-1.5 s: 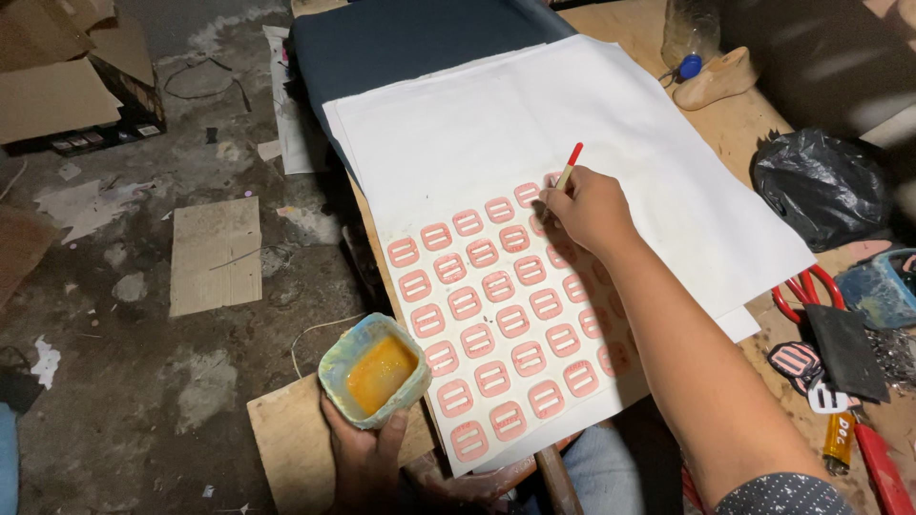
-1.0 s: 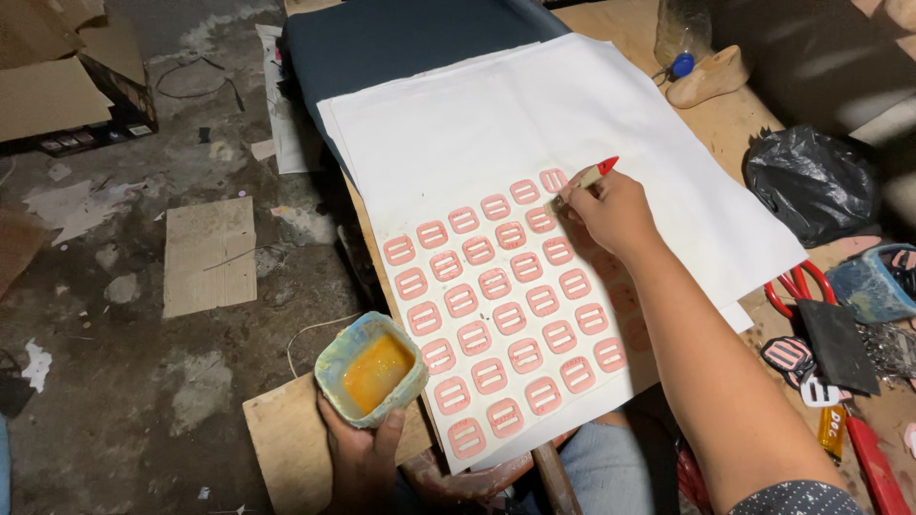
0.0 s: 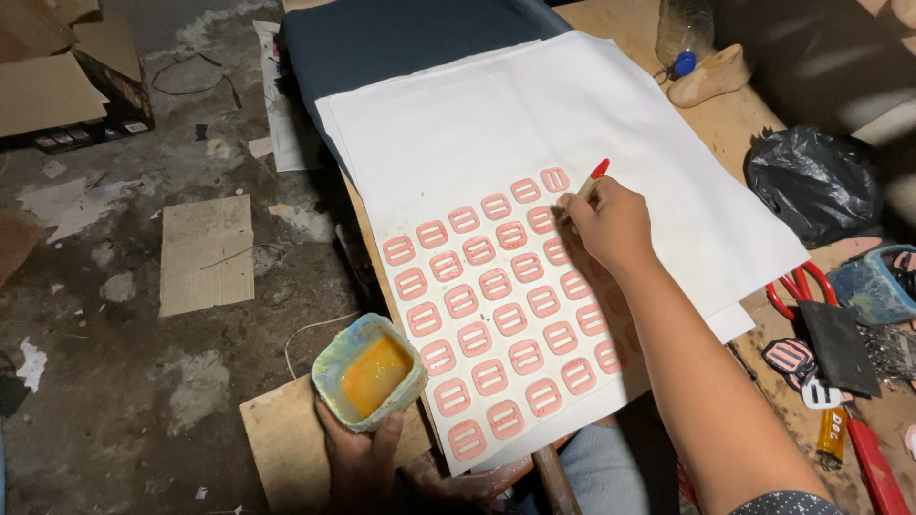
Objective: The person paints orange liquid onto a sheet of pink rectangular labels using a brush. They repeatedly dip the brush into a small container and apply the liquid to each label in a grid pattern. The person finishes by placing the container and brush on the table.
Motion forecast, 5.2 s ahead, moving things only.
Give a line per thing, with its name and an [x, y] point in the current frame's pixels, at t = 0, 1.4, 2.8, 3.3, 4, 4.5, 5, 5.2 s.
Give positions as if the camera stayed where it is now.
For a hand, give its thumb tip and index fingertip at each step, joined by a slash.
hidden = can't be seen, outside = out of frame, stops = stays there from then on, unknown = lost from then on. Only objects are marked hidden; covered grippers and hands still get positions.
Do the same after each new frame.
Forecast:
small blue-green square container: [369, 372] [363, 370] [353, 369] [349, 373] [351, 371] stops
paintbrush with red-tipped handle: [584, 190] [605, 196] [593, 195] [601, 166] [588, 197] [600, 178] [587, 193] [607, 174]
left hand: [394, 415]/[335, 370] [389, 409]/[333, 370] [384, 406]/[316, 367] [374, 405]/[317, 357] [377, 402]/[313, 359] stops
right hand: [565, 199]/[583, 209] [584, 204]/[589, 217] [589, 194]/[593, 194] [586, 160]/[596, 166] [574, 206]/[574, 201] [587, 180]/[588, 175] [584, 198]/[584, 194] [594, 183]/[600, 178]

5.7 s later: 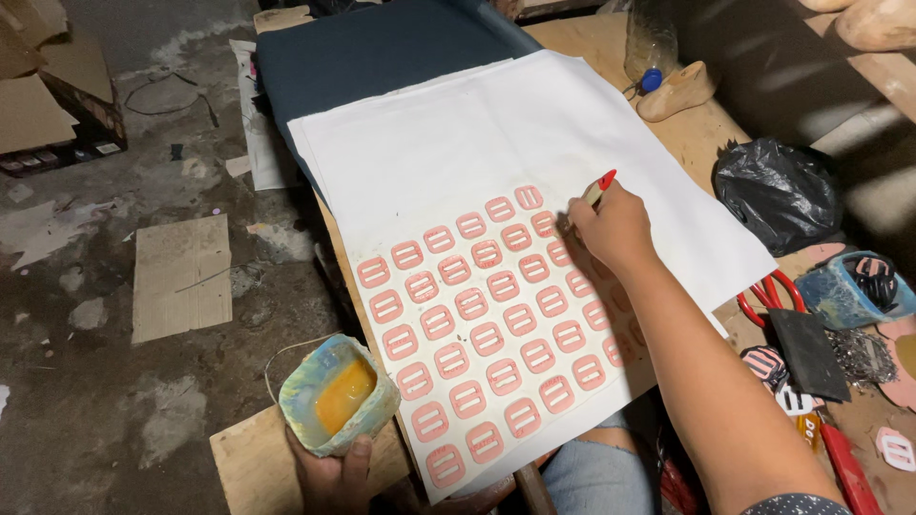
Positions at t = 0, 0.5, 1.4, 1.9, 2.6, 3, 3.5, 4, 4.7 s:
paintbrush with red-tipped handle: [590, 197] [585, 195] [582, 225] [589, 194] [562, 199] [572, 205] [578, 211] [587, 203] [589, 204]
left hand: [362, 434]/[300, 389] [364, 435]/[307, 391] [358, 440]/[319, 389] [360, 437]/[321, 382] [360, 435]/[305, 380] stops
right hand: [572, 199]/[587, 202] [572, 196]/[591, 205] [568, 235]/[568, 233] [572, 199]/[577, 200] [547, 211]/[543, 209] [562, 211]/[560, 207] [565, 214]/[565, 212] [572, 214]/[576, 215] [574, 216]/[581, 214]

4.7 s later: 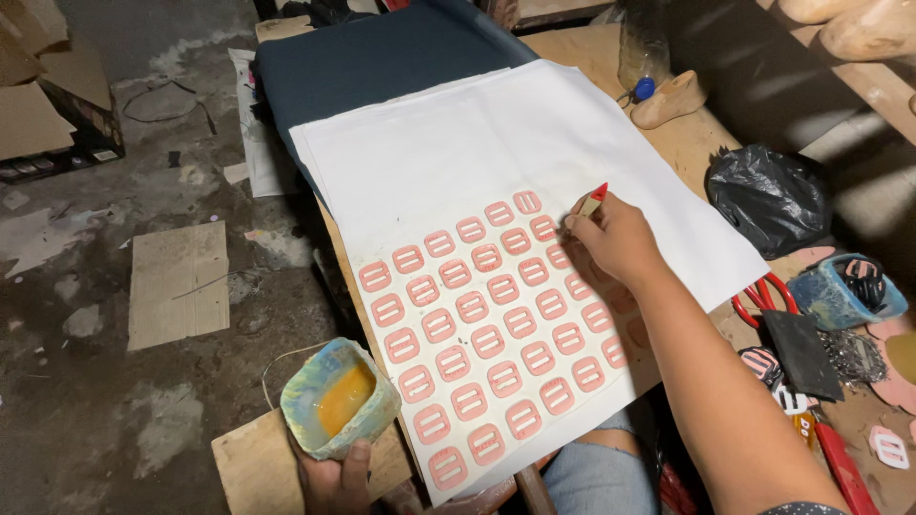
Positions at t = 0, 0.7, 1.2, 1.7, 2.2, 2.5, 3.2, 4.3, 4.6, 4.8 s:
small blue-green square container: [339, 398] [338, 395] [426, 410] [404, 321] [393, 171] [391, 173] stops
paintbrush with red-tipped handle: [585, 209] [590, 224] [458, 432] [575, 209] [558, 180] [540, 176] [561, 166] [548, 198] [555, 192] [561, 168]
left hand: [363, 438]/[304, 389] [367, 433]/[304, 389] [452, 454]/[380, 383] [434, 361]/[360, 312] [417, 210]/[350, 167] [412, 214]/[360, 169] stops
right hand: [571, 221]/[578, 218] [573, 225]/[569, 225] [450, 456]/[437, 432] [574, 202]/[571, 205] [548, 188]/[555, 187] [528, 181]/[529, 184] [546, 177]/[560, 182] [540, 209]/[534, 206] [547, 200]/[542, 197] [550, 180]/[550, 182]

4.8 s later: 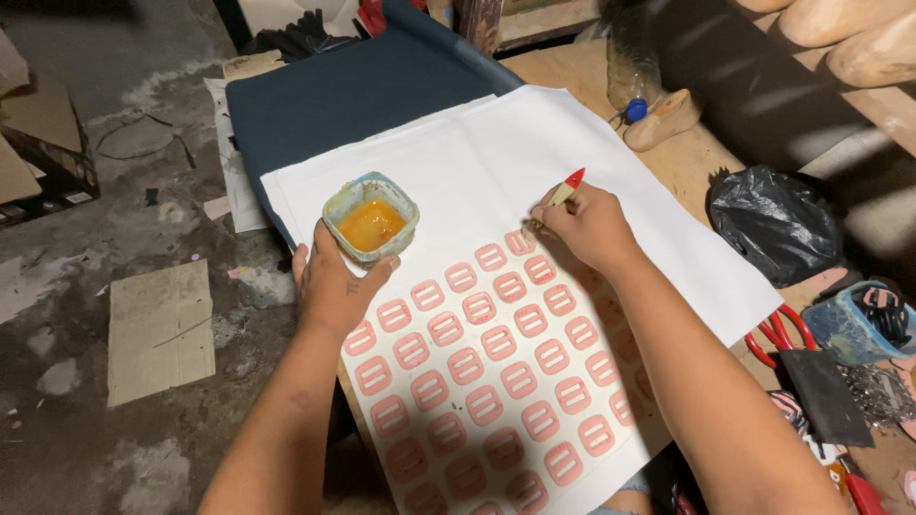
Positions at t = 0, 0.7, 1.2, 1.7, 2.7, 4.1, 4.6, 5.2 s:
paintbrush with red-tipped handle: [554, 200] [565, 205] [561, 211] [551, 207] [503, 215] [537, 211] [496, 216] [494, 217]
right hand: [543, 214]/[544, 215] [543, 217]/[560, 228] [541, 228]/[539, 228] [541, 226]/[541, 226] [494, 231]/[489, 226] [517, 228]/[520, 226] [489, 241]/[500, 232] [485, 234]/[479, 229]

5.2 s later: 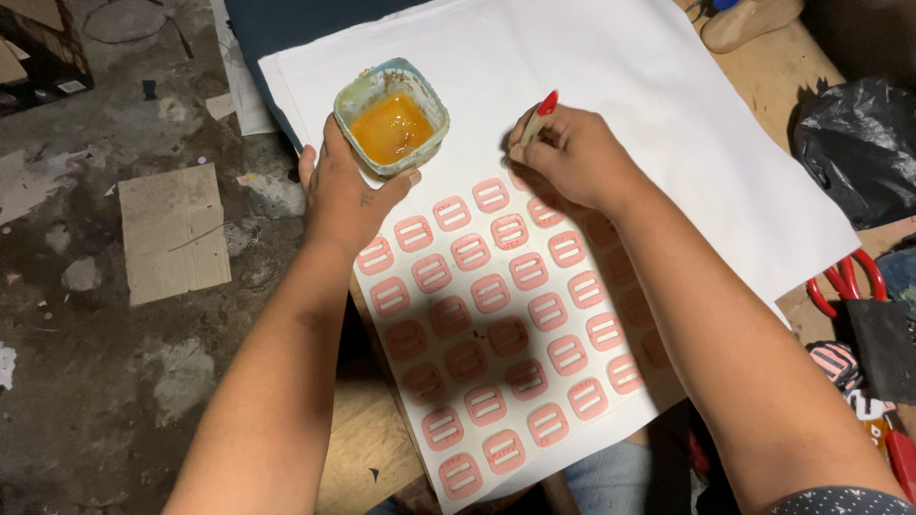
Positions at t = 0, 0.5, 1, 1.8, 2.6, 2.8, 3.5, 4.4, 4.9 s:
paintbrush with red-tipped handle: [531, 129] [568, 117] [584, 121] [589, 124] [559, 143] [552, 145] [538, 115] [499, 185] [572, 128]
right hand: [519, 149]/[513, 142] [546, 140]/[555, 137] [558, 135]/[562, 142] [564, 141]/[568, 151] [548, 163]/[543, 157] [533, 163]/[528, 159] [533, 146]/[549, 139] [493, 201]/[481, 195] [553, 148]/[557, 147]

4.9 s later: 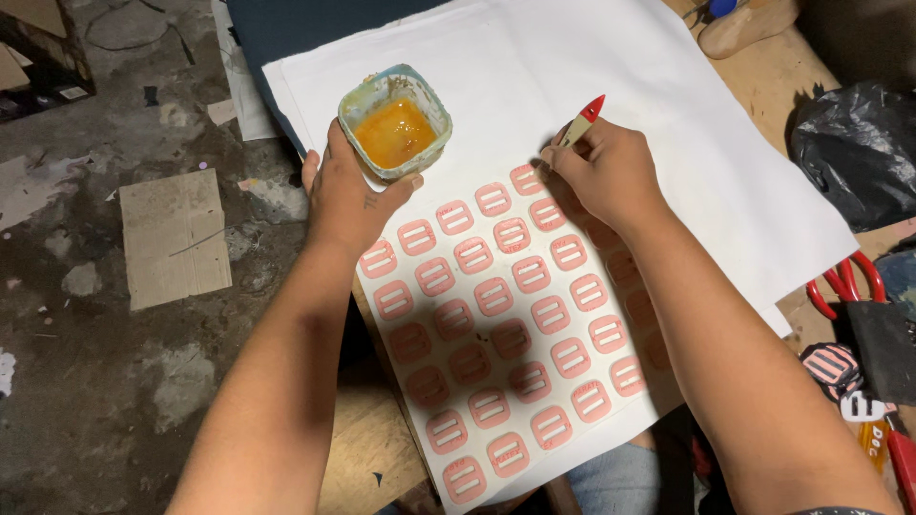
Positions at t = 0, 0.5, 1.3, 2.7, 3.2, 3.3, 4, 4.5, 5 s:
paintbrush with red-tipped handle: [572, 133] [534, 141] [562, 131] [494, 136] [519, 151] [527, 164] [502, 151] [476, 99] [522, 76]
right hand: [553, 152]/[558, 151] [519, 164]/[533, 160] [534, 147]/[550, 154] [490, 164]/[503, 157] [498, 173]/[498, 172] [506, 182]/[502, 178] [490, 173]/[497, 172] [451, 115]/[455, 111] [495, 98]/[496, 104]

